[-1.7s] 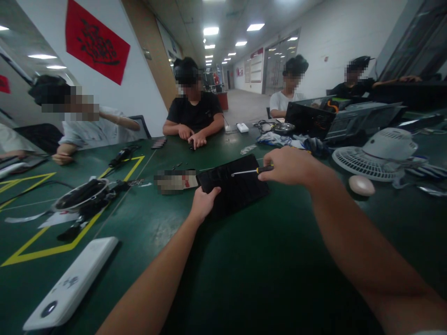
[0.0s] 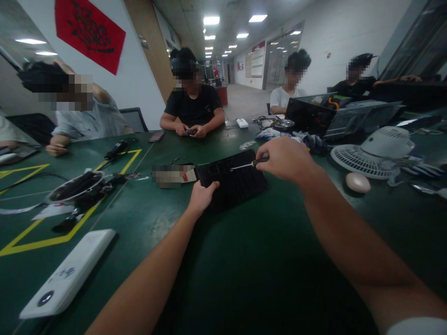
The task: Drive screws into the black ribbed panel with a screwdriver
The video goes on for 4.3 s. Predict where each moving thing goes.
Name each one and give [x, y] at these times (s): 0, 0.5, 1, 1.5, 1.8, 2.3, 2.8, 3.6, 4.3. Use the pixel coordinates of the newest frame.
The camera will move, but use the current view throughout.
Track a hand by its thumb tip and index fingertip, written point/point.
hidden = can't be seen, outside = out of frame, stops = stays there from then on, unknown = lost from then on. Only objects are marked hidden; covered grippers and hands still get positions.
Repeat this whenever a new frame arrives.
right hand: [260, 163]/[256, 161] [257, 163]/[262, 165] [265, 165]/[263, 160] [261, 165]/[261, 161] [262, 166]/[260, 162] [261, 168]/[261, 163] [254, 161]/[262, 164] [261, 165]/[264, 162] [256, 164]/[264, 166]

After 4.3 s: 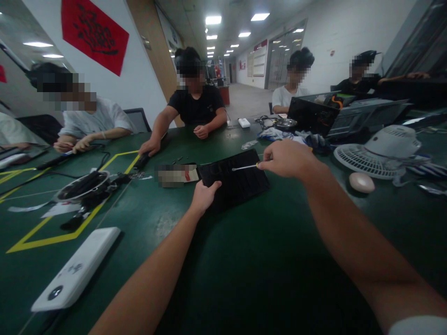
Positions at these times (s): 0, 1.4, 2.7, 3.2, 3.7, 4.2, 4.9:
screwdriver with yellow and black handle: [258, 166] [268, 168] [258, 166] [256, 169] [253, 163] stops
right hand: [258, 164]/[266, 166] [275, 172]/[270, 169] [263, 165]/[262, 164] [260, 167]/[260, 167] [261, 165]/[255, 161] [255, 160]/[257, 161] [258, 158]/[256, 157]

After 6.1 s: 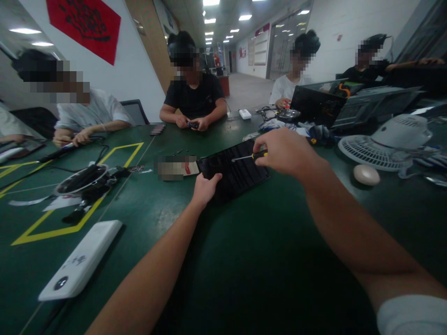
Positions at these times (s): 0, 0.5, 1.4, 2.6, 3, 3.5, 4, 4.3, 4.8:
right hand: [260, 157]/[254, 154] [261, 155]/[255, 152] [259, 159]/[259, 152] [259, 153]/[260, 151] [259, 153]/[262, 153] [259, 152]/[263, 153] [259, 153]/[262, 154] [258, 154]/[259, 154] [263, 157]/[256, 154]

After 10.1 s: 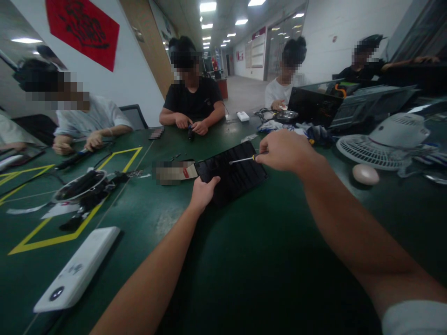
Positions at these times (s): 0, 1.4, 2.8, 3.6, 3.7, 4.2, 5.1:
screwdriver with yellow and black handle: [254, 157] [254, 157] [253, 157] [259, 144] [259, 144] [259, 155] [254, 158]
right hand: [257, 157]/[261, 156] [261, 159]/[258, 156] [255, 158]/[258, 156] [265, 149]/[266, 143] [264, 149]/[266, 144] [265, 158]/[263, 154] [259, 159]/[258, 158]

